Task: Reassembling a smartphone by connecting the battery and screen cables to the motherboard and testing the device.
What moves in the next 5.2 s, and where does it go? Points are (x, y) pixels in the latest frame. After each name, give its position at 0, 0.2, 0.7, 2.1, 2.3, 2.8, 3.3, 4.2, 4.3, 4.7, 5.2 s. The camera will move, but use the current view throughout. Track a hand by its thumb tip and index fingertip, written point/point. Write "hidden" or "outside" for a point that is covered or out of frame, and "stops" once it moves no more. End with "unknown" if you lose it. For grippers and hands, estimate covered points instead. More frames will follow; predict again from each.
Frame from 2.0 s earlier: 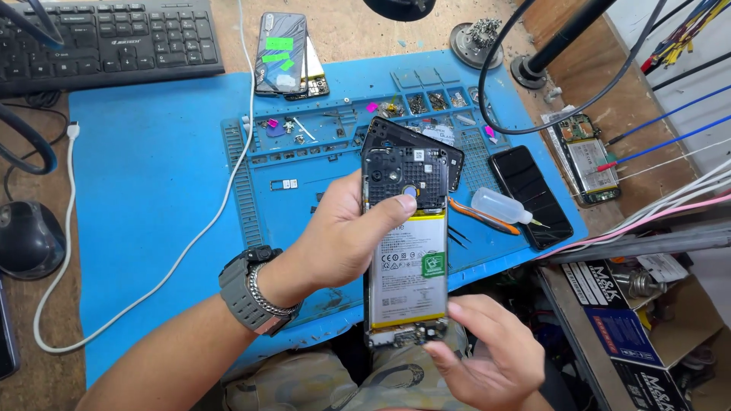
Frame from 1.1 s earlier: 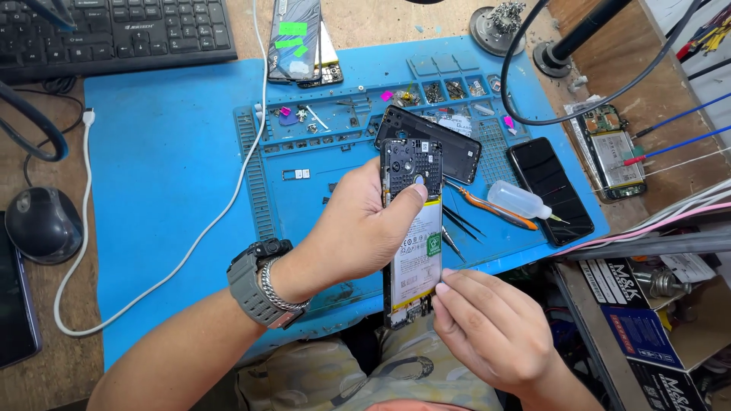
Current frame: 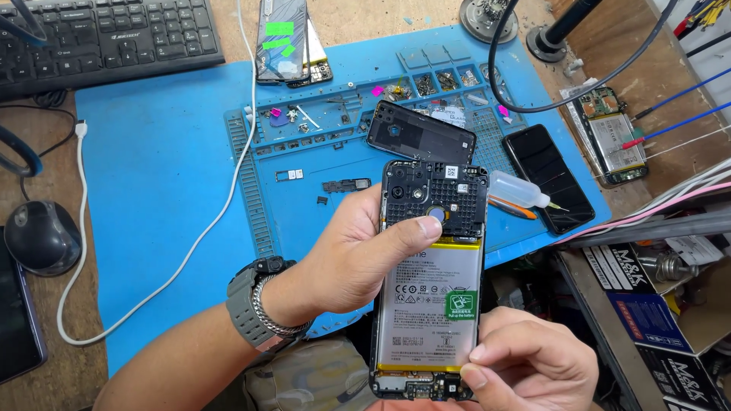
left hand: (432, 224)/(443, 218) (434, 221)/(444, 218) (431, 208)/(435, 196) (423, 222)/(420, 154) (425, 227)/(423, 154) (427, 228)/(427, 158) (427, 230)/(427, 159) (432, 231)/(431, 161) (433, 229)/(431, 161) (429, 220)/(429, 160) (430, 223)/(430, 159)
right hand: (466, 362)/(476, 352) (470, 364)/(476, 355) (478, 334)/(481, 327) (475, 360)/(474, 350) (474, 364)/(476, 353) (472, 366)/(475, 355) (468, 365)/(472, 355) (472, 367)/(475, 359) (473, 366)/(474, 356) (475, 350)/(476, 342) (473, 352)/(475, 344)

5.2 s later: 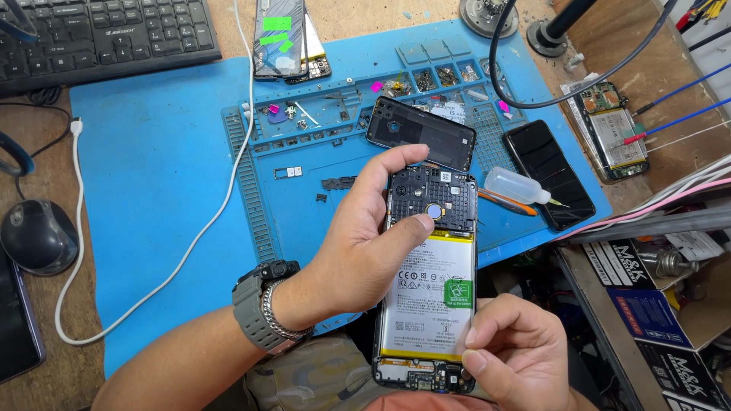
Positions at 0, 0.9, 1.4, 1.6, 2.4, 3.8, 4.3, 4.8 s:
opened smartphone with exposed battery: (428, 275) (408, 229) (411, 212) (411, 213) (409, 221) (416, 224) stops
pink cable: (645, 212) outside outside outside outside outside outside outside
left hand: (429, 219)/(429, 154) (405, 192)/(395, 132) (411, 188)/(400, 133) (411, 191)/(400, 135) (407, 192)/(401, 138) (415, 196)/(407, 139) stops
right hand: (473, 349)/(474, 341) (645, 233)/(624, 226) (653, 233)/(632, 221) (660, 235)/(637, 223) (671, 241)/(645, 230) (677, 241)/(651, 233) (695, 245)/(667, 235) (680, 242)/(657, 233)

